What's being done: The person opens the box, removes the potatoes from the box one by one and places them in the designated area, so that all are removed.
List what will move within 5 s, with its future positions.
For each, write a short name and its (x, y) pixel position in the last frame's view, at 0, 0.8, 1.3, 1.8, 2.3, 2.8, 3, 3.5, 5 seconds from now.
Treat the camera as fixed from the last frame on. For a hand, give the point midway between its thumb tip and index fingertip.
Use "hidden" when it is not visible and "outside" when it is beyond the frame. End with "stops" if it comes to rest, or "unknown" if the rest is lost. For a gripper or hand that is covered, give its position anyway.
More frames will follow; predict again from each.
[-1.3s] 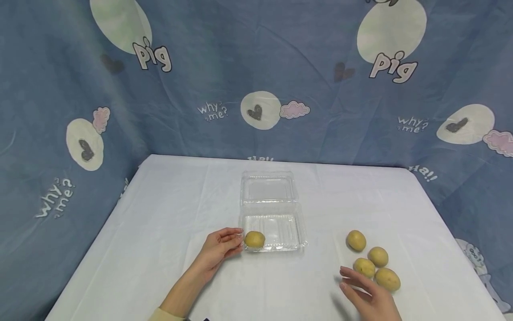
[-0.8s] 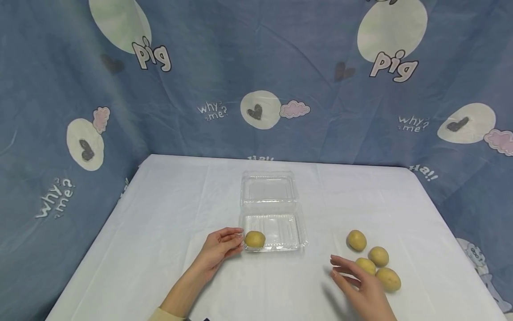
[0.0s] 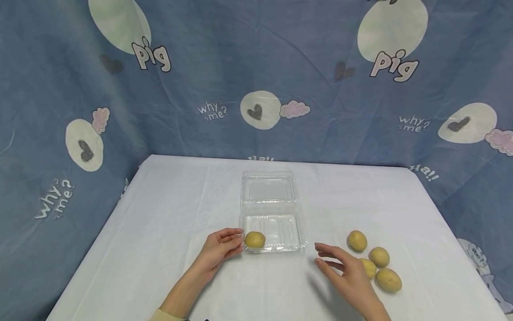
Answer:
right hand: (307, 253) (294, 246) (287, 242) (279, 240) (272, 239) (265, 236) (261, 236) (256, 234) (247, 236)

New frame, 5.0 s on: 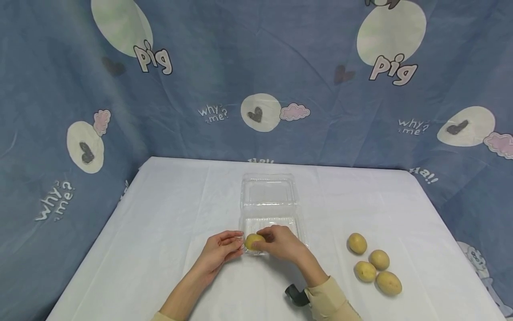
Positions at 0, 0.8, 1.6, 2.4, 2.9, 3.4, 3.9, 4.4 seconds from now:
small yellow potato: (255, 242) (256, 240) (262, 235) (268, 235) (274, 235) (282, 235) (290, 237) (295, 238)
right hand: (247, 238) (245, 238) (251, 232) (258, 232) (264, 232) (271, 233) (279, 234) (285, 235)

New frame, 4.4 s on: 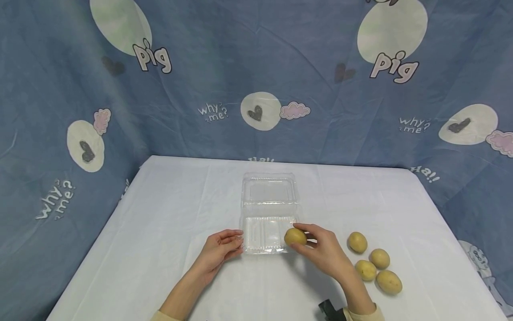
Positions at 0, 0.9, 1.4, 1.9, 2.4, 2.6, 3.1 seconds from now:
small yellow potato: (295, 237) (308, 238) (316, 239) (323, 240) (325, 240) (327, 240) (330, 240)
right hand: (285, 234) (297, 235) (305, 235) (311, 236) (314, 236) (317, 235) (322, 235)

